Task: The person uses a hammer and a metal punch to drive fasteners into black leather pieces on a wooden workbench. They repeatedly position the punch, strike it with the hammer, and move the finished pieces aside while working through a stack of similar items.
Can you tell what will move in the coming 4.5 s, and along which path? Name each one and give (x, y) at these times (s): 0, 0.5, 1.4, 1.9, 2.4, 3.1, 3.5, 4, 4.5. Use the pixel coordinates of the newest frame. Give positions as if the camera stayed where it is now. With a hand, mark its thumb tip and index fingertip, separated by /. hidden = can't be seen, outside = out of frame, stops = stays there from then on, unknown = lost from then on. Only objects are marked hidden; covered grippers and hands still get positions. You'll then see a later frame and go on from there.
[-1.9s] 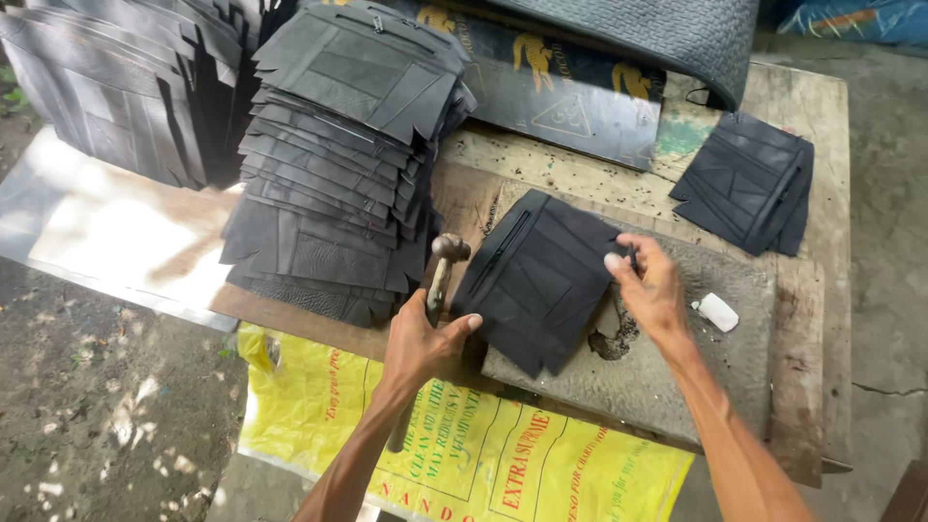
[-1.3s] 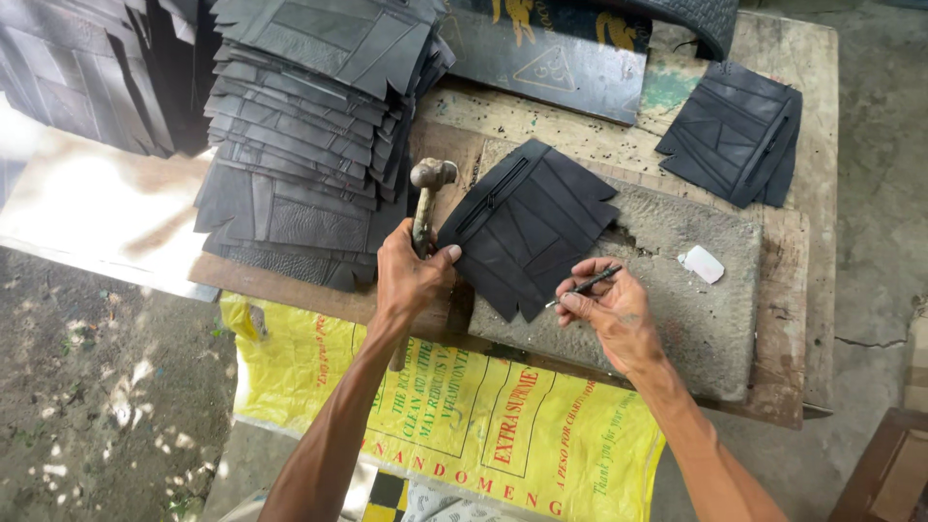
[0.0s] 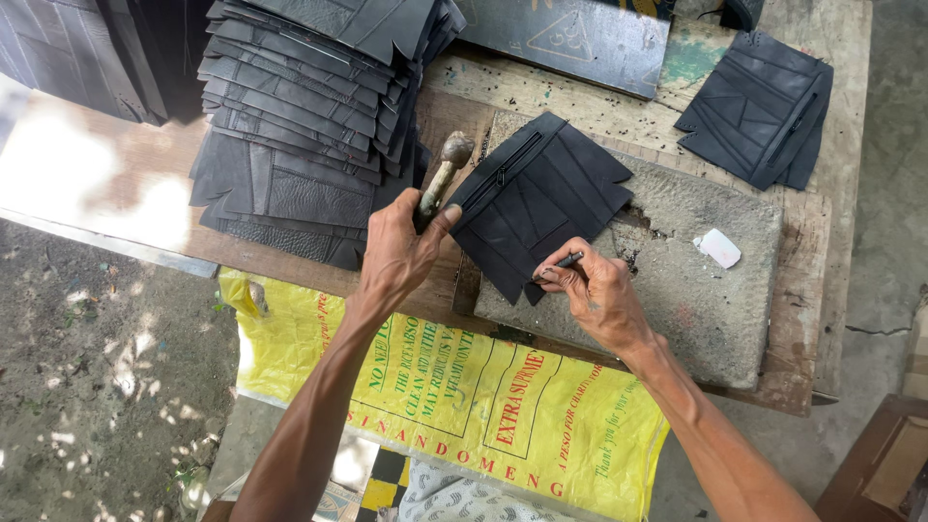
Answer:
ball-peen hammer with wooden handle: (431, 200) (477, 237) (462, 266) (491, 232) (493, 242) (497, 245) (495, 245) (496, 249) (536, 257)
left hand: (458, 210)/(429, 226) (516, 260)/(485, 239) (464, 280)/(445, 283) (512, 248)/(470, 264) (513, 256)/(469, 269) (515, 262)/(472, 269) (513, 262)/(468, 269) (516, 265)/(470, 271) (554, 286)/(531, 262)

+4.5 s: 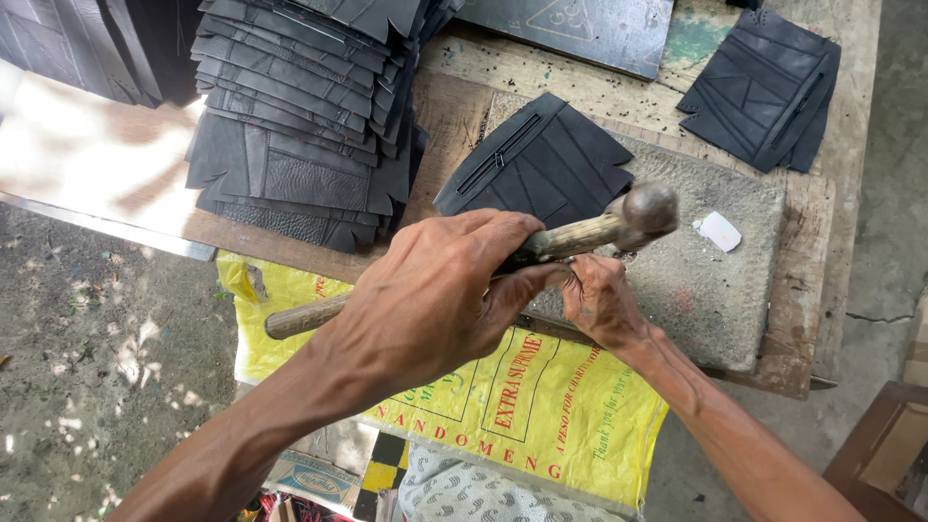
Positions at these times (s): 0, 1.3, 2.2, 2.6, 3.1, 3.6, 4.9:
ball-peen hammer with wooden handle: (529, 249) (506, 255) (508, 256) (506, 253) (536, 256) (459, 246) (488, 243)
slim dark metal punch: hidden (551, 268) (551, 267) (550, 267) (562, 275) (576, 285) (547, 251)
left hand: (548, 279)/(525, 255) (523, 276)/(479, 272) (520, 276)/(481, 275) (524, 275)/(480, 271) (551, 269)/(518, 268) (466, 262)/(438, 268) (499, 269)/(460, 268)
right hand: (559, 274)/(561, 271) (560, 259)/(549, 261) (557, 257)/(548, 253) (554, 260)/(546, 258) (551, 266)/(551, 267) (572, 271)/(566, 291) (547, 242)/(534, 249)

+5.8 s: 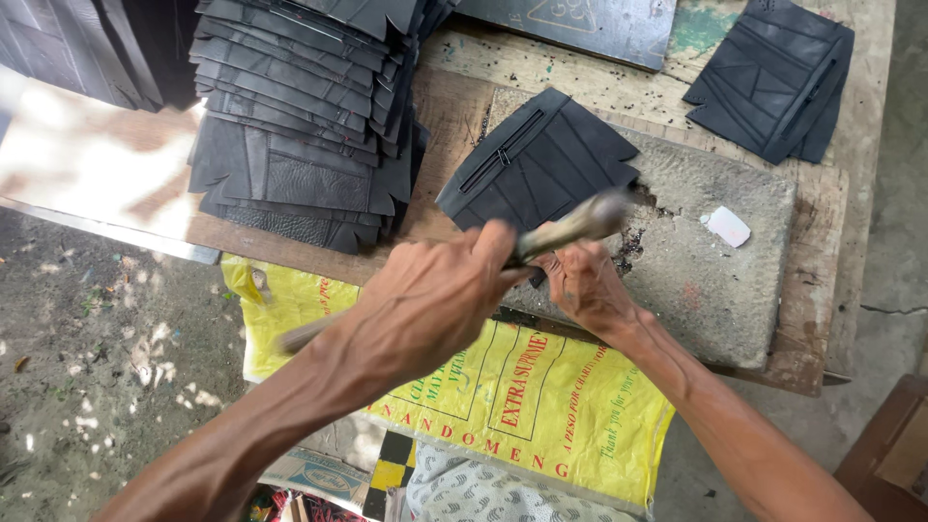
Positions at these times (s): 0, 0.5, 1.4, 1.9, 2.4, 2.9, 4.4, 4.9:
ball-peen hammer with wooden handle: (518, 249) (480, 236) (479, 236) (509, 237) (486, 250) (478, 243) (480, 245) (508, 231)
left hand: (530, 268)/(496, 267) (494, 259)/(451, 261) (490, 261)/(450, 263) (522, 273)/(501, 255) (501, 268)/(463, 274) (497, 266)/(456, 268) (499, 264)/(455, 269) (523, 263)/(482, 257)

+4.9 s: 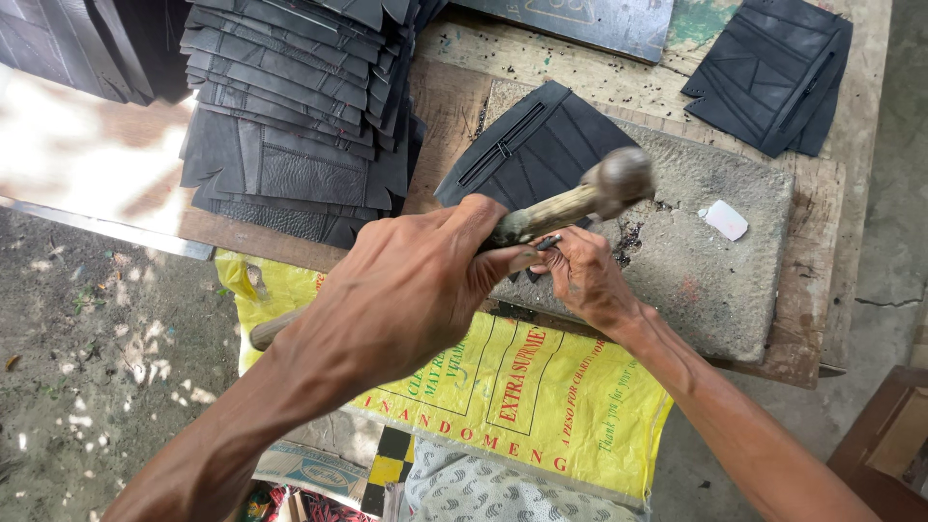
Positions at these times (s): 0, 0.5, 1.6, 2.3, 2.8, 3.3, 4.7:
ball-peen hammer with wooden handle: (508, 229) (463, 240) (422, 126) (443, 112) (472, 165) (484, 265) (484, 256)
slim dark metal punch: (544, 245) (561, 228) (637, 254) (547, 259) stops
black leather panel with zipper: (538, 175) (538, 175) (486, 184) (498, 173) (500, 183) stops
left hand: (522, 262)/(481, 255) (472, 264)/(441, 269) (420, 153)/(404, 131) (468, 118)/(458, 84) (492, 183)/(456, 182) (495, 288)/(468, 269) (494, 279)/(459, 278)
right hand: (543, 250)/(535, 248) (552, 227)/(544, 234) (643, 253)/(632, 247) (544, 256)/(537, 261) (541, 262)/(532, 263) (542, 263)/(535, 269) (545, 256)/(531, 251)

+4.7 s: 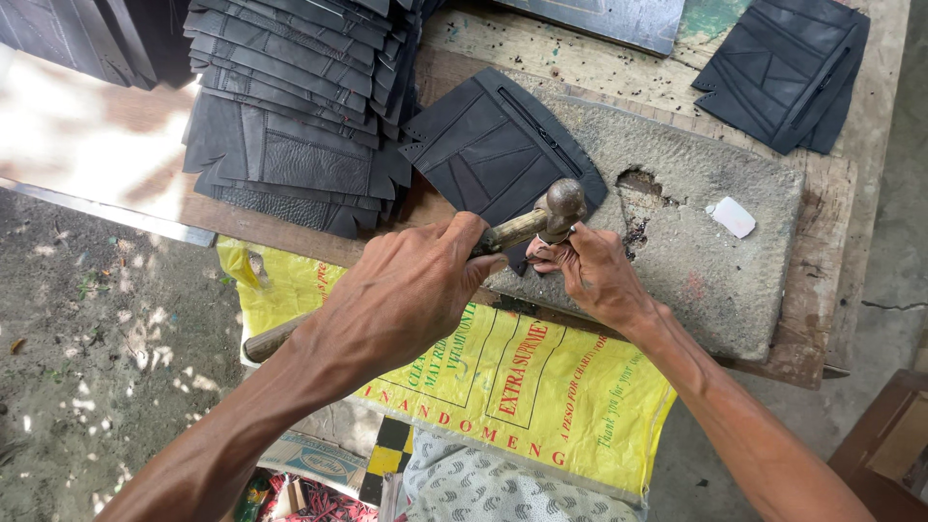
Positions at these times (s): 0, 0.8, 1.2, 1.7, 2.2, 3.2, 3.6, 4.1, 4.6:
ball-peen hammer with wooden handle: (486, 241) (494, 244) (488, 235) (518, 229) (492, 241) (532, 217) (467, 247) (486, 212) (500, 214)
slim dark metal punch: (547, 248) (551, 248) (554, 243) (553, 244) (551, 246) (570, 235) (578, 231) (565, 245) (563, 246)
left hand: (496, 264)/(460, 262) (502, 260)/(465, 264) (500, 259)/(460, 260) (531, 257)/(510, 231) (503, 259)/(464, 267) (559, 235)/(531, 225) (474, 261)/(449, 259) (505, 233)/(462, 237) (523, 236)/(473, 239)
right hand: (548, 244)/(534, 238) (545, 252)/(541, 249) (553, 237)/(538, 232) (549, 242)/(548, 239) (554, 233)/(544, 234) (551, 236)/(548, 232) (573, 220)/(569, 226) (554, 247)/(553, 248) (557, 248)/(551, 251)

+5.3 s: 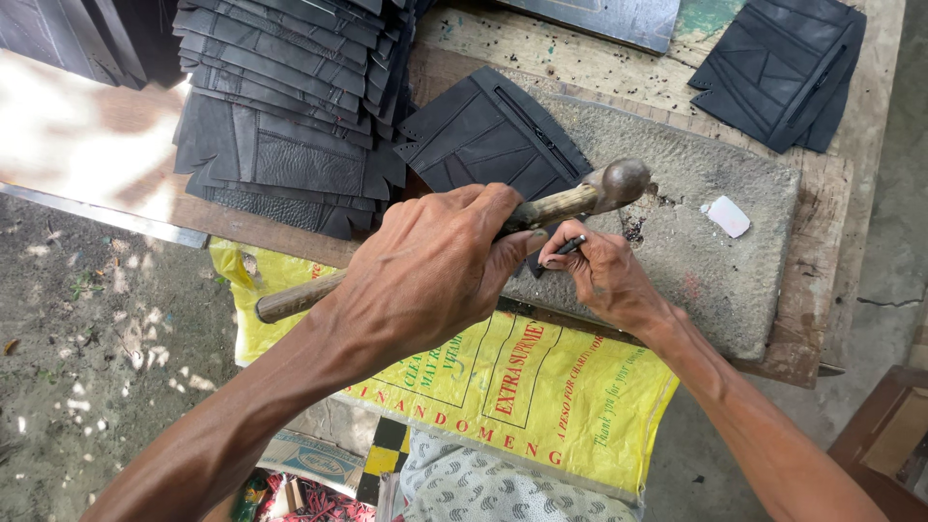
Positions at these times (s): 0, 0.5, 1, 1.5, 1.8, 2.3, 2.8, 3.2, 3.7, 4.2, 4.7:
ball-peen hammer with wooden handle: (518, 216) (540, 212) (511, 235) (512, 235) (524, 231) (515, 243) (510, 232) (520, 228) (516, 242) (506, 234) (563, 239)
left hand: (535, 244)/(490, 240) (569, 239)/(529, 215) (523, 256)/(481, 260) (522, 258)/(479, 256) (541, 256)/(499, 250) (522, 262)/(479, 258) (522, 257)/(477, 255) (535, 254)/(488, 247) (524, 262)/(482, 260) (516, 258)/(474, 253) (591, 254)/(559, 240)
right hand: (567, 255)/(552, 256) (558, 260)/(562, 233) (565, 247)/(555, 242) (564, 245)/(556, 238) (558, 251)/(551, 249) (558, 256)/(550, 244) (565, 242)/(553, 240) (557, 247)/(550, 245) (551, 255)/(553, 242) (560, 240)/(552, 233) (558, 254)/(554, 254)

